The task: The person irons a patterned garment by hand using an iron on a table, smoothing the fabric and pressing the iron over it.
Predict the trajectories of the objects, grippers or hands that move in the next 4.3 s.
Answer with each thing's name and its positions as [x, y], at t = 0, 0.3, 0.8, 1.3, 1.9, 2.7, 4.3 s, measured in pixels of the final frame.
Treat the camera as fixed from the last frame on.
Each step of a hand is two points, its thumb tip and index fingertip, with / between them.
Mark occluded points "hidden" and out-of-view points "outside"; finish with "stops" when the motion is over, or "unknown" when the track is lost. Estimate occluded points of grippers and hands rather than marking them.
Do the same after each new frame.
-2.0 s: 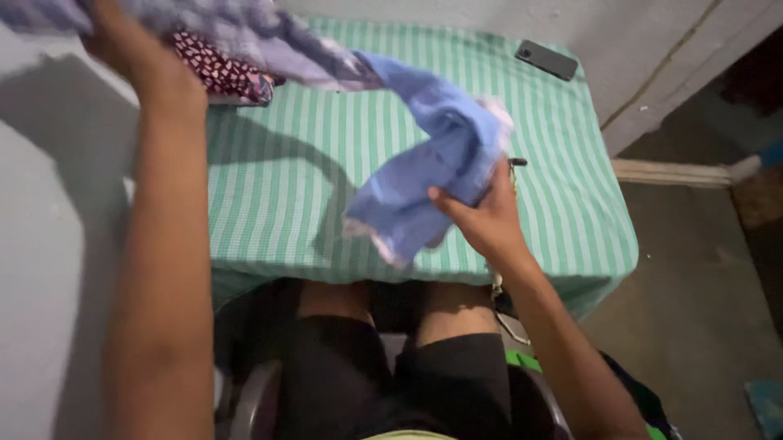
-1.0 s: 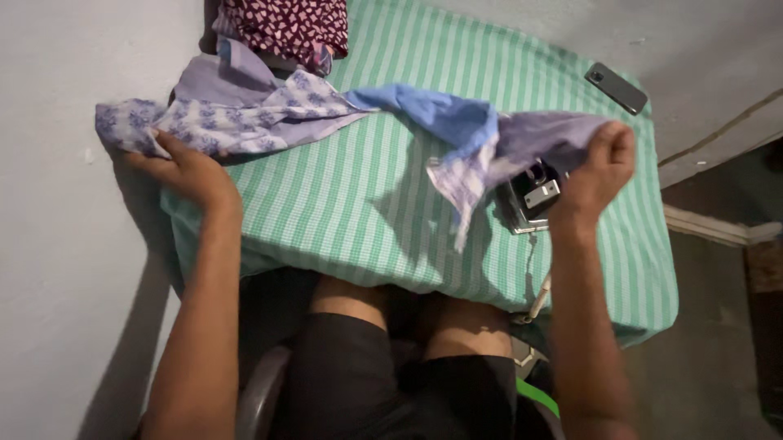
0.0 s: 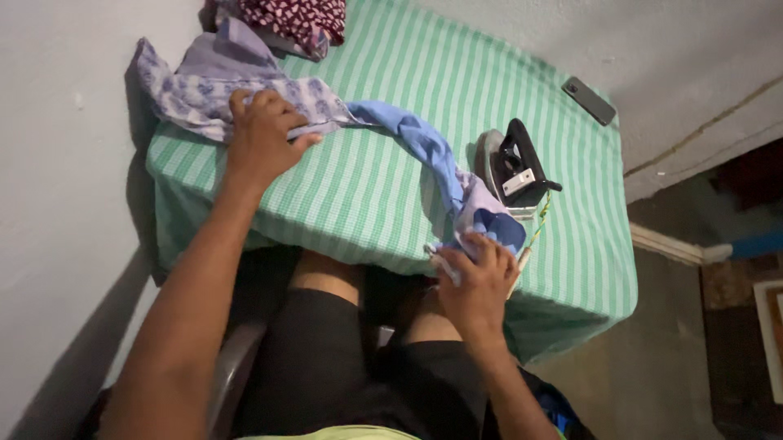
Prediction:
lavender floral blouse with blue lining: [379, 116] [404, 179] [391, 214] [393, 125] [378, 118] [368, 118] [392, 149]
left hand: [315, 138]/[304, 118] [247, 90]/[240, 86] [193, 58]/[200, 59] outside [395, 177]/[380, 157] [383, 168]/[372, 169] [424, 85]/[407, 75]
right hand: [434, 268]/[444, 247] [619, 235]/[600, 234] [582, 224]/[579, 207] [536, 59]/[537, 39] [442, 204]/[454, 183] [446, 142]/[452, 122] [471, 192]/[473, 196]

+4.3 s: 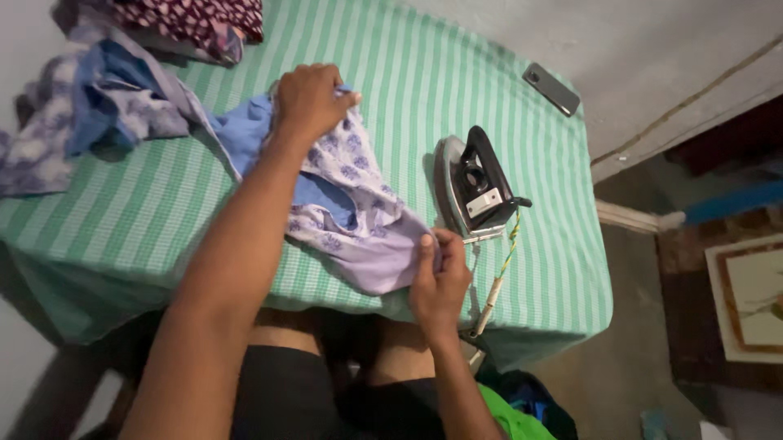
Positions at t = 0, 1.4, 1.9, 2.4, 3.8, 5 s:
lavender floral blouse with blue lining: [324, 183] [381, 122] [120, 132] [289, 150] [290, 149] [302, 149]
left hand: [359, 94]/[337, 82] [281, 41]/[274, 42] [193, 177]/[188, 165] [161, 214]/[158, 192] [254, 66]/[251, 46] [280, 114]/[261, 87]
right hand: [423, 237]/[426, 237] [578, 216]/[601, 163] outside unknown

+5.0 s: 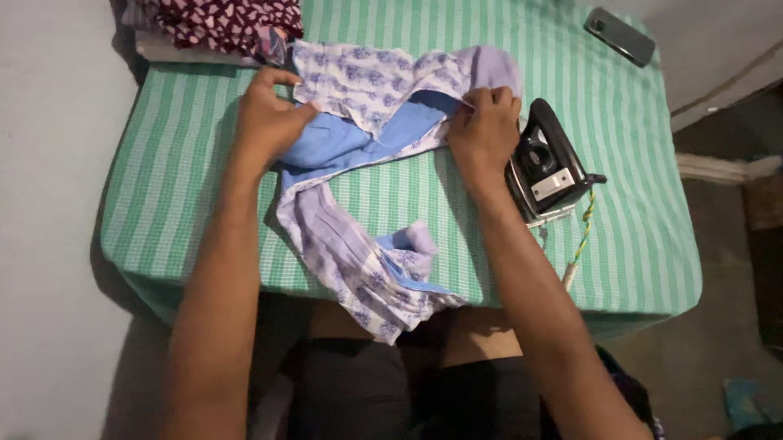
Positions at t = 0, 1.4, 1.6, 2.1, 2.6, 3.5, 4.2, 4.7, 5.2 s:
lavender floral blouse with blue lining: [343, 147] [341, 159] [340, 156] [334, 143] [336, 147] [331, 125] [355, 123] [340, 122] [350, 115]
left hand: [315, 111]/[293, 85] [322, 86]/[293, 78] [326, 84]/[299, 82] [317, 33]/[309, 18] [331, 57]/[295, 9] [303, 22]/outside outside outside [276, 21]/outside
right hand: [459, 112]/[472, 93] [397, 120]/[420, 133] [381, 139]/[411, 146] [389, 132]/[399, 147] [462, 65]/[460, 76] outside outside outside outside

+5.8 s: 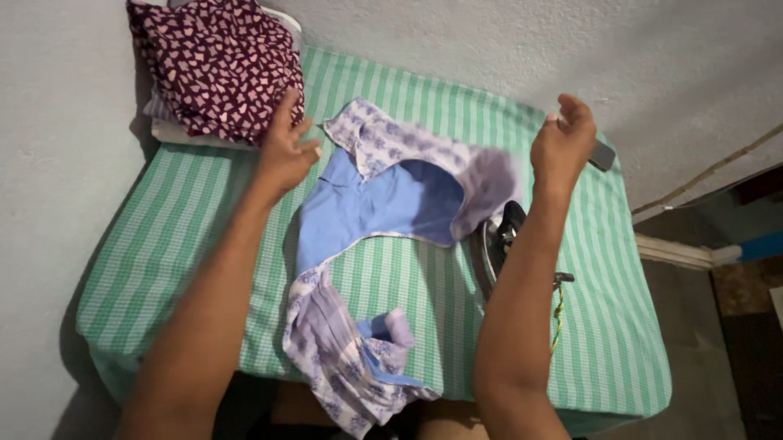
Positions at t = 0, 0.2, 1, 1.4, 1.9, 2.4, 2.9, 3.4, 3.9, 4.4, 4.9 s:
left hand: [317, 153]/[293, 87] [326, 156]/[316, 108] [353, 172]/[342, 162] [345, 157]/[339, 138] [380, 111]/[359, 106] [354, 80]/[361, 85] [367, 106]/[368, 90] [358, 97]/[360, 90] [363, 100]/[365, 89] [366, 107]/[368, 95] [361, 110]/[363, 91]
right hand: [553, 115]/[563, 93] [544, 104]/[547, 97] [452, 123]/[480, 109] [438, 143]/[471, 134] [437, 143]/[471, 137] [444, 146]/[476, 140] [459, 146]/[491, 142] [467, 141]/[473, 144] [376, 171]/[389, 157] [418, 158]/[414, 154] [434, 168]/[446, 154]

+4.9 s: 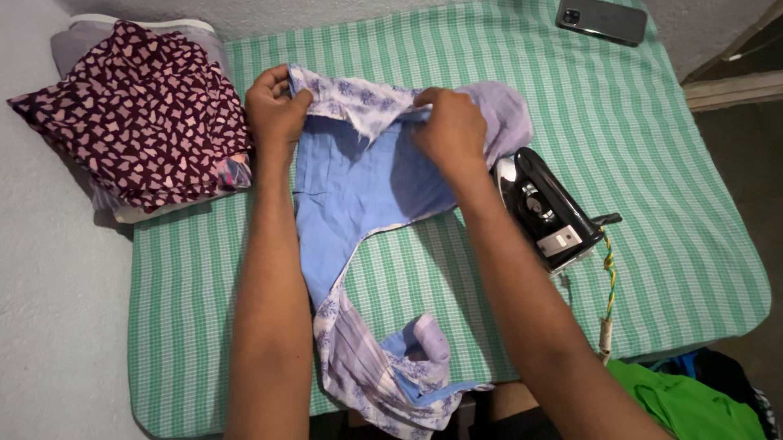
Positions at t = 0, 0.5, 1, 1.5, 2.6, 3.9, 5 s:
lavender floral blouse with blue lining: [355, 196] [353, 197] [350, 200] [351, 197] [374, 195] [368, 166] [367, 151]
left hand: [307, 91]/[298, 66] [308, 101]/[295, 67] [306, 99]/[288, 70] [284, 96]/[281, 74] [370, 107]/[383, 75] [268, 38]/[258, 37] [286, 52]/[262, 27]
right hand: [414, 130]/[422, 107] [407, 118]/[428, 95] [364, 118]/[378, 76] [365, 132]/[373, 95] [372, 119]/[369, 105] [520, 89]/[540, 86] [522, 71]/[519, 79]

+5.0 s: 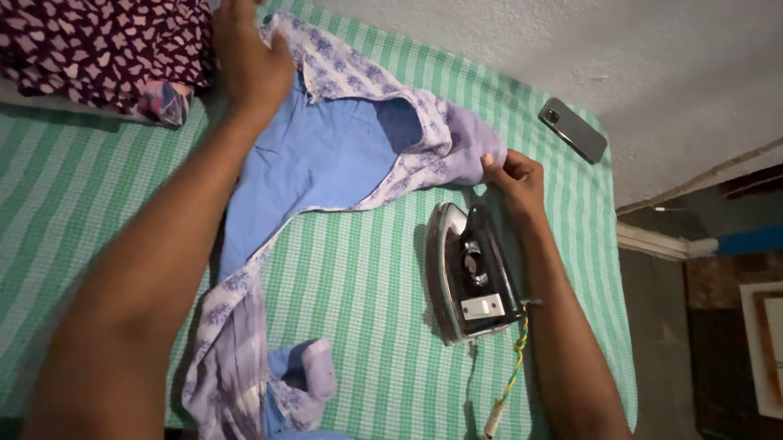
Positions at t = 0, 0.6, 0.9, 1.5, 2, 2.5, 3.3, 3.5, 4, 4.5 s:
lavender floral blouse with blue lining: [318, 165] [293, 170] [298, 164] [310, 152] [300, 159] [302, 159] [302, 161] [303, 162] [299, 162] [305, 159]
black and silver electric iron: [471, 271] [471, 271] [471, 271] [471, 271] [456, 280] [486, 268] [464, 233] [461, 226] [445, 202] [451, 163]
left hand: [277, 34]/outside [420, 150]/[401, 159] [390, 177]/[370, 126] [415, 208]/[406, 155] [417, 224]/[394, 151] [409, 224]/[395, 155] [401, 226]/[396, 168] [394, 219]/[395, 170] [393, 225]/[390, 164] [398, 217]/[397, 169]
right hand: [486, 157]/[480, 163] [490, 157]/[483, 167] [486, 172]/[488, 154] [512, 152]/[515, 146] [437, 266]/[494, 258] [504, 266]/[501, 262] [475, 196]/[464, 202] [476, 187]/[465, 195] [469, 149]/[456, 171] [468, 103]/[461, 129]

